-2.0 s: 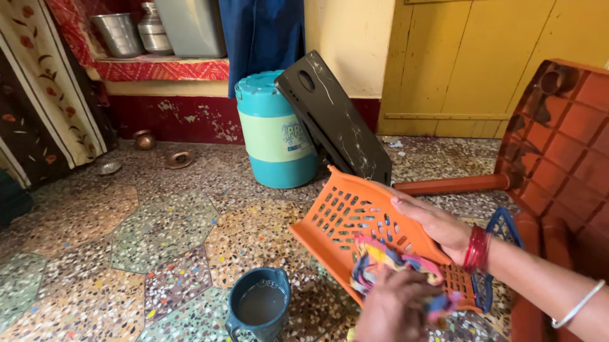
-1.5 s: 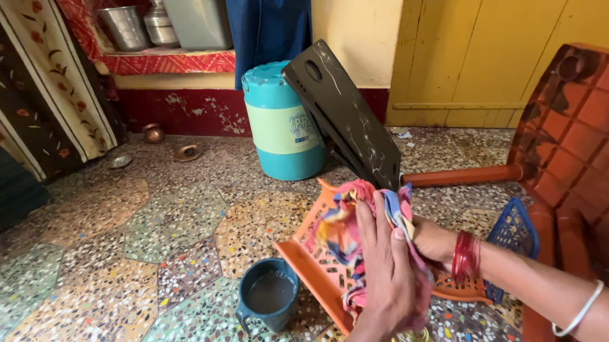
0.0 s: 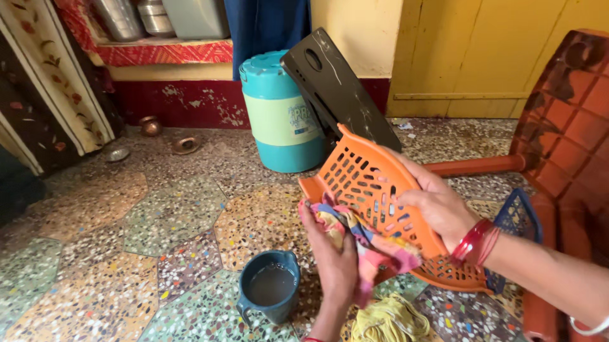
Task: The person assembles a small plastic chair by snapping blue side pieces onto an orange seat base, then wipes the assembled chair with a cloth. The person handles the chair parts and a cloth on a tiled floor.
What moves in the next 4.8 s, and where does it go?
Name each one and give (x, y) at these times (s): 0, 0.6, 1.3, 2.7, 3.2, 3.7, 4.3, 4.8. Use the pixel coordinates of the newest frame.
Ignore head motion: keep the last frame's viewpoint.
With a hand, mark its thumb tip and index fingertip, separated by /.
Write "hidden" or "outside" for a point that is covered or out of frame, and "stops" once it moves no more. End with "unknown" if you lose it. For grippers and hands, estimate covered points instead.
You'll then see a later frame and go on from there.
orange perforated plastic tray: (371, 195) (369, 213) (373, 193) (354, 194) (369, 233) (320, 234) (318, 226) (364, 228)
multicolored pink cloth: (357, 242) (323, 226) (344, 249) (305, 258) (275, 261) (355, 209) (352, 199) (288, 207)
left hand: (345, 227)/(301, 199) (311, 214)/(297, 211) (331, 230)/(326, 221) (334, 254)/(321, 216) (308, 270)/(293, 222) (401, 242)/(375, 200) (379, 226)/(373, 186) (306, 216)/(283, 198)
right hand: (400, 205)/(382, 156) (399, 213)/(381, 164) (413, 209)/(394, 205) (377, 176)/(379, 155) (397, 217)/(392, 199) (382, 223)/(361, 213) (383, 243)/(365, 223) (391, 224)/(374, 207)

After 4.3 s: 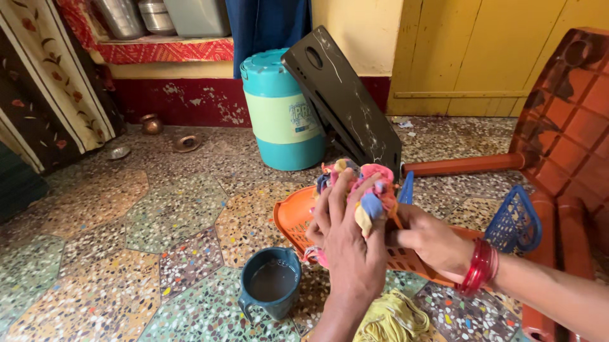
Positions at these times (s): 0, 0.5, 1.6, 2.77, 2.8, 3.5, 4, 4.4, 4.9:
orange perforated plastic tray: (319, 223) (366, 224) (363, 222) (365, 218) (369, 220) (396, 230) (434, 249) (442, 237) (465, 212)
multicolored pink cloth: (354, 195) (290, 203) (311, 242) (347, 282) (347, 288) (350, 300) stops
left hand: (381, 222)/(374, 183) (307, 213)/(284, 196) (319, 227)/(287, 218) (327, 239)/(346, 236) (329, 239)/(348, 238) (316, 245)/(341, 261) (369, 252)/(361, 228) (376, 229)/(372, 211) (404, 190)/(409, 188)
right hand: (384, 239)/(366, 219) (392, 220)/(375, 203) (417, 205)/(388, 210) (410, 229)/(396, 222) (412, 230)/(398, 222) (456, 255)/(437, 238) (518, 278)/(462, 248) (526, 258)/(505, 213) (517, 243)/(523, 220)

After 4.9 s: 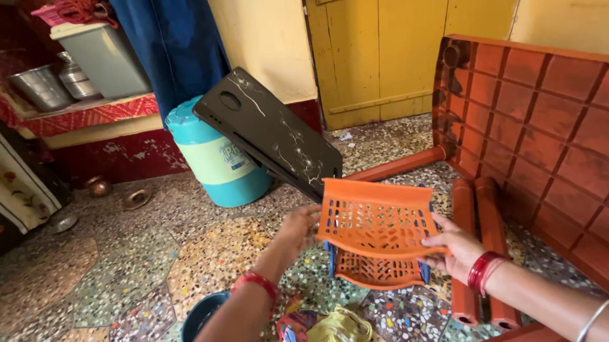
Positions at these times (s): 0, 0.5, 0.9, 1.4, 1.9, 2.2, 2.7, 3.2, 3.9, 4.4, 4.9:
orange perforated plastic tray: (377, 221) (366, 205) (367, 214) (366, 204) (373, 201) (359, 221) (368, 212) (369, 218) (370, 216) (368, 229) (370, 233)
orange plastic rack with blue sides: (378, 267) (378, 267) (378, 267) (378, 267) (378, 267) (378, 267) (365, 261) (363, 262) (359, 270) (354, 281) (358, 284)
left hand: (316, 214)/(325, 209) (313, 217)/(314, 204) (317, 229)/(319, 215) (315, 220)/(318, 207) (319, 220)/(320, 208) (303, 218)/(305, 213) (328, 228)/(319, 218) (322, 234)/(310, 222) (322, 248)/(318, 234) (320, 251)/(318, 227) (312, 242)/(310, 225)
right hand: (423, 240)/(432, 215) (411, 217)/(414, 214) (416, 221)/(421, 207) (407, 212)/(413, 212) (386, 217)/(382, 221) (396, 227)/(384, 234) (399, 220)/(382, 229) (391, 235)/(390, 238) (379, 233)/(379, 236) (381, 250)/(376, 253) (387, 253)/(386, 257)

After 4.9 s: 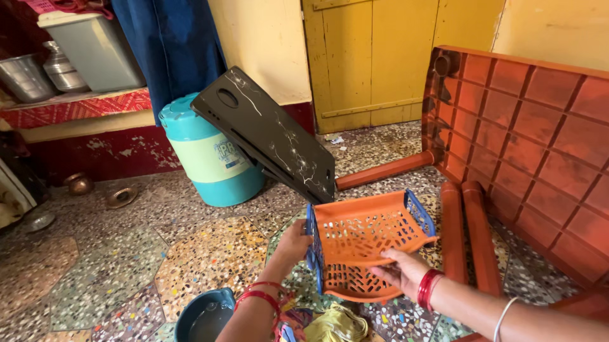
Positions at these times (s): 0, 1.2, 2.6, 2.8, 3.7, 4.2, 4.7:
left hand: (311, 240)/(308, 224) (312, 237)/(311, 223) (318, 245)/(297, 206) (325, 239)/(298, 205) (321, 251)/(302, 226) (329, 230)/(317, 231) (322, 249)/(319, 240)
right hand: (384, 250)/(383, 254) (378, 257)/(375, 259) (376, 250)/(375, 254) (376, 249)/(374, 253) (403, 225)/(409, 242) (430, 201)/(444, 207) (383, 197)/(394, 173)

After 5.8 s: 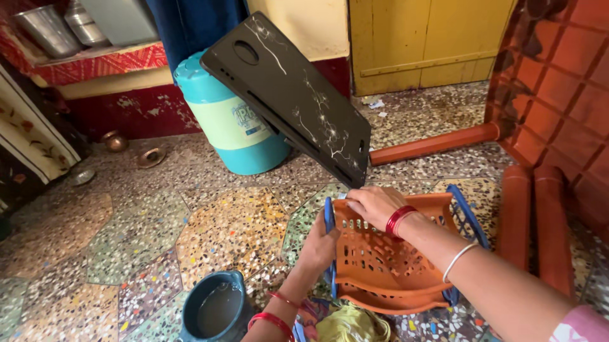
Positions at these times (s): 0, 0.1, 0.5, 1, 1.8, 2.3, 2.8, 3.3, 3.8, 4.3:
orange perforated plastic tray: (395, 249) (395, 249) (394, 250) (397, 251) (395, 250) (392, 249) (388, 247) (393, 248) (397, 235) (391, 236)
orange plastic rack with blue sides: (392, 296) (393, 298) (392, 298) (394, 300) (393, 298) (389, 294) (388, 295) (393, 297) (380, 295) (378, 298)
left hand: (337, 229)/(332, 208) (338, 229)/(333, 209) (334, 235)/(331, 210) (336, 239)/(324, 200) (264, 179)/(272, 180) (307, 169)/(324, 171) (277, 172)/(268, 163) (313, 205)/(309, 205) (328, 263)/(332, 251) (319, 260)/(324, 257)
right hand: (350, 204)/(352, 201) (349, 204)/(352, 203) (350, 205)/(348, 201) (348, 201)/(349, 202) (345, 203)/(349, 206) (337, 206)/(340, 205) (342, 205)/(346, 205) (344, 224)/(342, 198) (378, 297)/(343, 256) (376, 297)/(341, 259)

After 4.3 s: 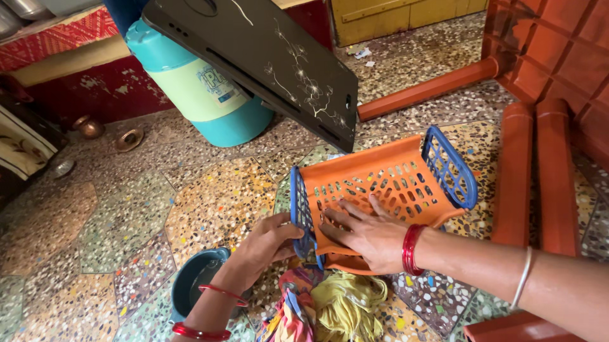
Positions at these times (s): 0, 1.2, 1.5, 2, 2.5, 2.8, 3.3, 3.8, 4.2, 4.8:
orange plastic rack with blue sides: (364, 262) (360, 262) (357, 263) (358, 261) (356, 257) (352, 254) stops
left hand: (297, 230)/(305, 225) (301, 228)/(307, 230) (305, 221)/(314, 223) (282, 206)/(306, 214) (167, 187)/(200, 180) (167, 191)/(200, 181) (227, 180)/(247, 179) (256, 187)/(285, 184) (206, 181)/(218, 180) (266, 184)/(280, 183)
right hand: (362, 261)/(324, 226) (355, 257)/(320, 224) (352, 253)/(322, 219) (364, 248)/(325, 218) (358, 243)/(326, 221) (357, 238)/(327, 219) (358, 235)/(323, 217) (354, 241)/(329, 227) (359, 242)/(328, 226) (356, 233)/(334, 220)

